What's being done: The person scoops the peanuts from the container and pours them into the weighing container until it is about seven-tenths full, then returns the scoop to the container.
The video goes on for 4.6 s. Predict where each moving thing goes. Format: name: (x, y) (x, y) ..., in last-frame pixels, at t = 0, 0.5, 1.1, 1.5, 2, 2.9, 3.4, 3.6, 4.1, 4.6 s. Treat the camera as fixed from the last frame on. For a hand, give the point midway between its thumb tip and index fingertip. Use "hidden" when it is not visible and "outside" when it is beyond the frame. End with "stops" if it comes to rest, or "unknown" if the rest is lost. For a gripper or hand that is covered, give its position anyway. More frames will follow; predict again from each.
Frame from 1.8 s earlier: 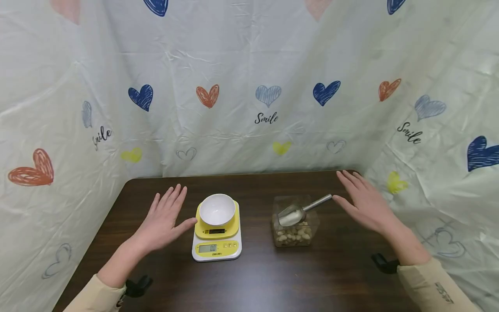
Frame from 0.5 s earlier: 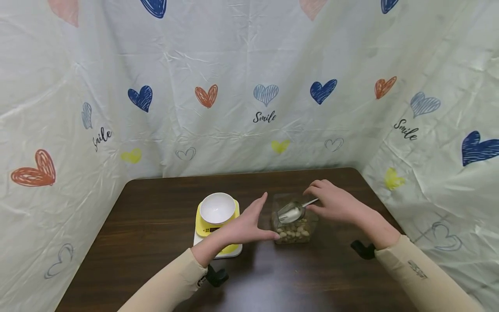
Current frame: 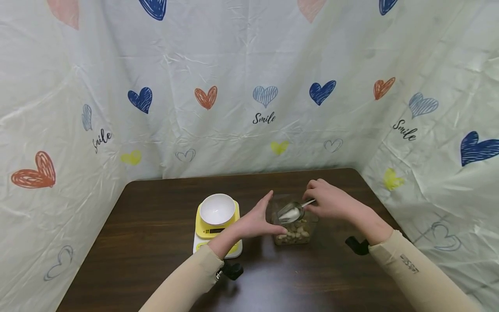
metal scoop: (297, 210) (298, 208) (303, 199) (302, 204) (301, 209) (301, 208) (300, 209) (300, 209) (301, 205) (301, 202)
right hand: (311, 208) (315, 203) (320, 192) (317, 195) (313, 204) (315, 202) (311, 205) (311, 205) (315, 201) (315, 197)

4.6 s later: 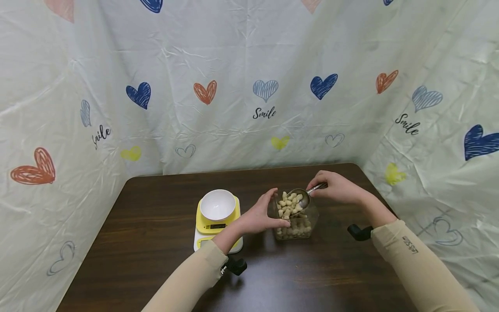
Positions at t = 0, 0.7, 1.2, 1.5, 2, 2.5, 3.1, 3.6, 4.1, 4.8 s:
metal scoop: (302, 198) (304, 198) (306, 196) (308, 193) (309, 193) (308, 192) (301, 187) (280, 189) (258, 189) (245, 190)
scoopful of peanuts: (290, 204) (291, 204) (294, 202) (296, 200) (300, 199) (299, 196) (292, 189) (271, 192) (249, 192) (238, 194)
left hand: (290, 204) (290, 205) (290, 205) (290, 204) (290, 205) (288, 203) (266, 197) (223, 197) (214, 205) (216, 207)
right hand: (316, 193) (317, 195) (320, 192) (323, 190) (325, 190) (326, 189) (321, 186) (300, 188) (276, 188) (262, 187)

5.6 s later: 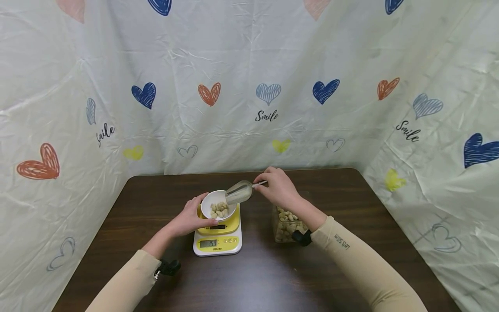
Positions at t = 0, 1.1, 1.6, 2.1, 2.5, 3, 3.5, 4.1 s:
metal scoop: (245, 190) (264, 182) (288, 179) (306, 184) (309, 190) (308, 196) (305, 202) (297, 208)
left hand: (218, 208) (216, 199) (234, 198) (259, 203) (276, 208) (285, 209) (288, 208) (289, 207)
right hand: (260, 187) (282, 181) (307, 178) (326, 182) (329, 188) (326, 194) (320, 199) (311, 203)

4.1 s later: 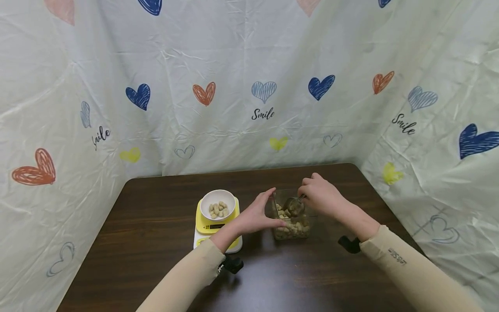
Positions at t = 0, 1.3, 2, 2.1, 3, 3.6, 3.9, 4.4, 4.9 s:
metal scoop: (296, 205) (299, 206) (302, 202) (303, 201) (303, 200) (303, 201) (304, 197) (305, 199) (307, 196)
right hand: (309, 200) (311, 199) (315, 195) (317, 194) (317, 193) (318, 194) (319, 192) stops

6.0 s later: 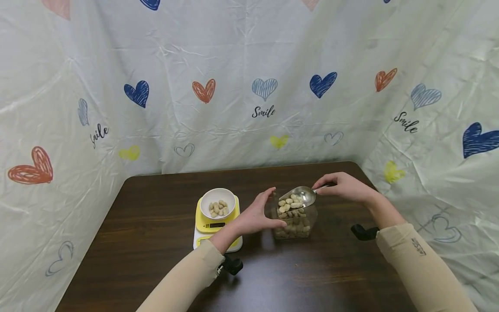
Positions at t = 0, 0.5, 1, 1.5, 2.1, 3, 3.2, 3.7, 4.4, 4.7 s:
metal scoop: (306, 194) (302, 191) (289, 187) (273, 186) (250, 188) (243, 187) (244, 187) (255, 183) (301, 183) (307, 190)
scoopful of peanuts: (291, 203) (286, 197) (273, 193) (256, 191) (235, 193) (226, 199) (220, 206) stops
left hand: (288, 205) (280, 203) (243, 195) (220, 199) (219, 204) (217, 206) (217, 206) (216, 202) (257, 206) (279, 207)
right hand: (322, 190) (320, 187) (308, 184) (293, 183) (269, 185) (259, 183) (261, 182) (273, 180) (319, 182) (325, 187)

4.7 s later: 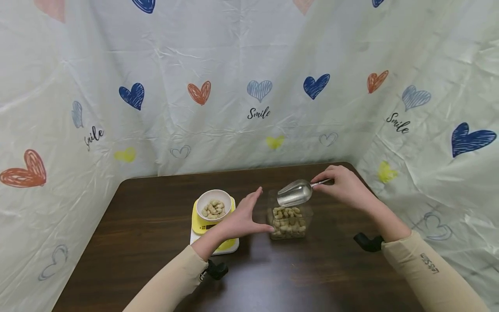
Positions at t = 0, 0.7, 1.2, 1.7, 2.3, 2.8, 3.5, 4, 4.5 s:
metal scoop: (302, 190) (294, 202) (291, 208) (292, 205) (293, 201) (293, 199) stops
left hand: (274, 207) (283, 204) stops
right hand: (319, 186) (308, 195) (301, 201) (303, 198) (307, 195) (308, 193) stops

